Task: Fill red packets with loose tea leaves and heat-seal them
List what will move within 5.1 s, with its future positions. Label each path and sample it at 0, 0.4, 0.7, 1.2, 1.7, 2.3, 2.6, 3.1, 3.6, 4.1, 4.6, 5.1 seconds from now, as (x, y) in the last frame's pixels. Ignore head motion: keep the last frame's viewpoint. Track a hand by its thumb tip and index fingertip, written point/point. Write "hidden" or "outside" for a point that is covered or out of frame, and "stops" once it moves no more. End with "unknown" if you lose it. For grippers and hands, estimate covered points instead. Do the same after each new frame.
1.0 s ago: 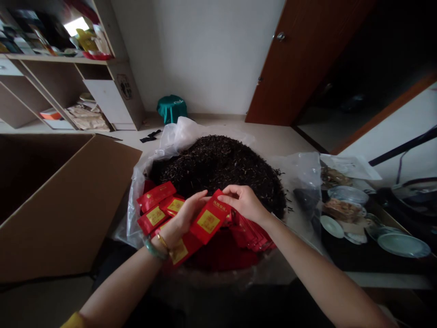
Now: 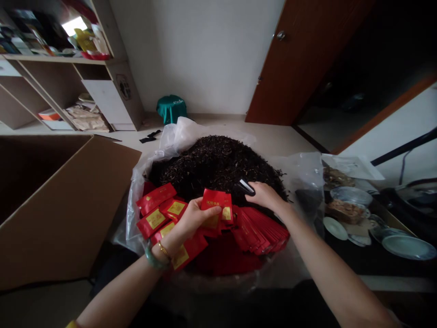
black handheld heat sealer: (249, 190) (232, 197) (228, 200) (228, 200) (227, 200) (224, 198) (243, 192) (248, 194) stops
red packet with gold label: (214, 210) (220, 215) (221, 219) (221, 218) (221, 219) (217, 221) (213, 218) (221, 219) (221, 223) (215, 220) (226, 214) (232, 215)
left hand: (224, 208)/(220, 204) (229, 213)/(223, 212) (231, 215)/(224, 221) (230, 215)/(223, 215) (230, 216)/(224, 216) (225, 207)/(221, 208) (218, 200)/(212, 207) (218, 199)/(216, 209) (217, 201)/(215, 205) (201, 198)/(205, 191) (204, 198)/(209, 196) (210, 204)/(214, 203)
right hand: (246, 195)/(246, 190) (231, 208)/(222, 193) (229, 208)/(220, 195) (229, 205)/(219, 196) (229, 207)/(222, 193) (227, 205)/(220, 193) (243, 195)/(240, 187) (217, 202)/(220, 200) (227, 196)/(223, 202) (257, 242)/(240, 224) (252, 235)/(249, 240) (253, 242)/(238, 223)

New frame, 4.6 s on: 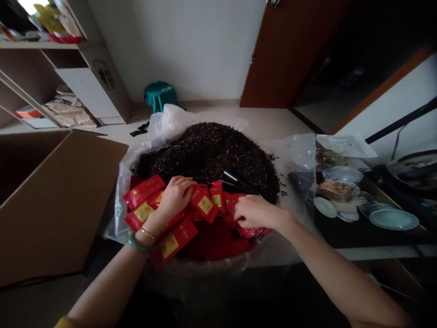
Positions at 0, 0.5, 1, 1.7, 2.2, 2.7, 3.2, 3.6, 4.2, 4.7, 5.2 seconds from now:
red packet with gold label: (204, 203) (199, 185) stops
red packet with gold label: hidden hidden hidden (235, 216) (228, 208) (219, 213) (216, 206) (219, 199) (215, 204) stops
red packet with gold label: hidden hidden hidden hidden hidden hidden (227, 204) (223, 213) (217, 216) stops
left hand: (191, 188)/(197, 186) (198, 193)/(202, 192) (198, 193)/(202, 191) (206, 197)/(209, 192) (218, 214)/(222, 209) (214, 209)/(214, 215) (220, 216)/(216, 189) (213, 208)/(212, 187) (212, 210)/(211, 193) (217, 216)/(218, 198) (213, 208)/(215, 193)
right hand: (241, 221)/(238, 226) (243, 227)/(228, 210) (239, 224)/(227, 212) (244, 195)/(236, 200) (238, 197)/(236, 197) (232, 202)/(228, 206) (232, 193)/(238, 202) (214, 207)/(214, 204) (210, 206)/(205, 209) stops

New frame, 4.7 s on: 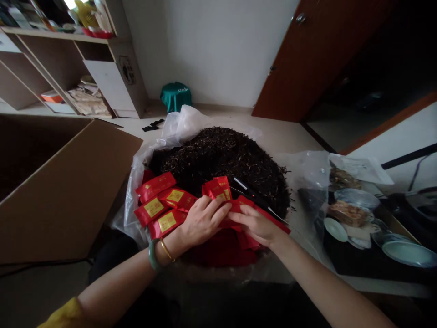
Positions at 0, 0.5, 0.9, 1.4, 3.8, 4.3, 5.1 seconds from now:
red packet with gold label: (229, 214) (230, 212) (229, 214) (230, 210) (195, 180) (195, 181) (200, 176)
left hand: (228, 222)/(231, 204) (225, 213)/(229, 199) (226, 217)/(228, 199) (223, 212)/(228, 198) (197, 184)/(199, 170) (197, 186)/(200, 172) (198, 183)/(198, 167)
right hand: (227, 214)/(219, 213) (226, 214)/(217, 212) (226, 213)/(219, 213) (235, 195)/(212, 196) (219, 174)/(216, 171) unknown

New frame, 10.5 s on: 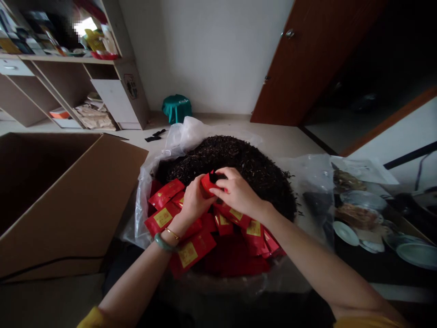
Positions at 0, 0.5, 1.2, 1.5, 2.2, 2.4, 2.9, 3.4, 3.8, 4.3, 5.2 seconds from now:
left hand: (214, 195)/(207, 177) (211, 195)/(208, 176) (213, 194)/(205, 180) (213, 194)/(203, 179) (213, 195)/(202, 180) (214, 195)/(203, 180) (210, 195)/(205, 182) (211, 194)/(206, 182) (211, 194)/(205, 181) (212, 195)/(206, 180) (222, 200)/(214, 189)
right hand: (212, 187)/(214, 192) (209, 199)/(205, 192) (200, 188)/(199, 183) (215, 187)/(213, 186) (205, 184)/(200, 174) (209, 183)/(202, 175) (215, 187)/(211, 184) (216, 178)/(212, 176) (208, 178)/(204, 173) (222, 187)/(216, 187) (229, 166)/(224, 169)

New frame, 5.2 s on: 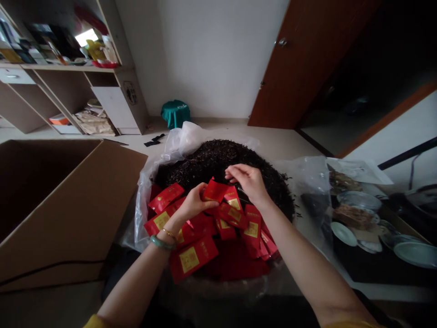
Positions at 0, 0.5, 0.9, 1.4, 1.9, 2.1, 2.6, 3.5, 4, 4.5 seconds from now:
red packet with gold label: (214, 193) (218, 198) (220, 209) (220, 203) (222, 206) (222, 205) (222, 204) (220, 207) (224, 218) (223, 219)
left hand: (221, 203)/(213, 192) (226, 204)/(221, 197) (224, 199)/(223, 197) (231, 216)/(224, 198) (233, 218)/(227, 203) (233, 218)/(226, 205) (232, 217)/(227, 201) (231, 208)/(228, 202) (232, 211)/(228, 205) (238, 220)/(232, 216)
right hand: (226, 169)/(222, 173) (218, 194)/(218, 191) (223, 194)/(223, 191) (223, 204)/(221, 196) (225, 199)/(222, 194) (225, 196)/(224, 198) (226, 191)/(227, 191) (223, 201)/(227, 203) (225, 201)/(228, 205) (263, 207)/(255, 193)

